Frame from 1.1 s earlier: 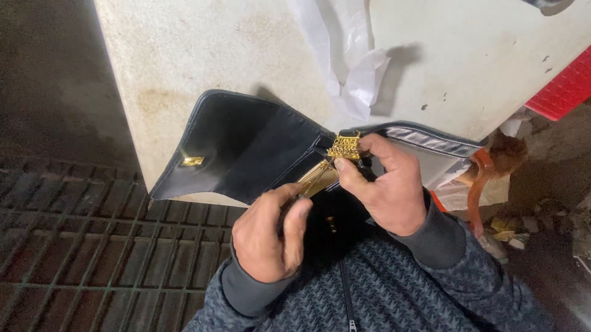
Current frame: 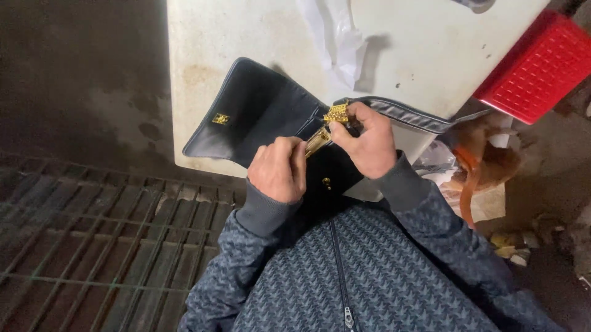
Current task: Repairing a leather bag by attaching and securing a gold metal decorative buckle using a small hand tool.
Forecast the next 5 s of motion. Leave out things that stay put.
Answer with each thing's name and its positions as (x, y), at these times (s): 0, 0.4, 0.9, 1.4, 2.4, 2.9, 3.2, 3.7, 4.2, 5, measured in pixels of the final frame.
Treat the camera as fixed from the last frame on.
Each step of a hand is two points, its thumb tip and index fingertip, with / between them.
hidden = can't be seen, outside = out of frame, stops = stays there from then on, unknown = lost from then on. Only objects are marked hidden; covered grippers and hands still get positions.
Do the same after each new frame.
black leather bag: (291, 138) (290, 147) (284, 161) (290, 142) (290, 150) (283, 154) (283, 149) (276, 144) (271, 139) (279, 127)
gold decorative buckle: (337, 113) (338, 119) (337, 125) (345, 96) (339, 106) (332, 110) (338, 109) (335, 108) (330, 104) (338, 86)
left hand: (304, 146)/(302, 146) (307, 159)/(302, 158) (311, 158)/(305, 158) (315, 130)/(301, 129) (320, 147)/(315, 150) (286, 163)/(283, 159) (292, 169)/(285, 160) (283, 156)/(273, 149) (293, 138)/(295, 133) (318, 110)/(318, 105)
right hand: (334, 120)/(342, 120) (333, 128)/(342, 127) (326, 133)/(334, 125) (327, 111)/(336, 99) (327, 117)/(335, 108) (323, 120)/(329, 109) (331, 119)/(339, 113) (327, 117)/(334, 113) (324, 114)/(332, 108) (329, 97)/(337, 89)

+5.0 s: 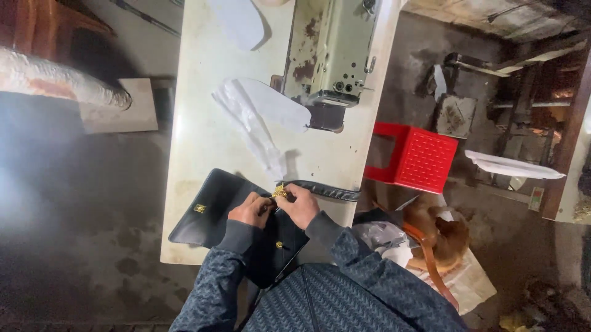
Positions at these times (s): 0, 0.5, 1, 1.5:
left hand: (271, 208)/(270, 205) (269, 212)/(267, 206) (271, 210)/(267, 207) (253, 211)/(248, 211)

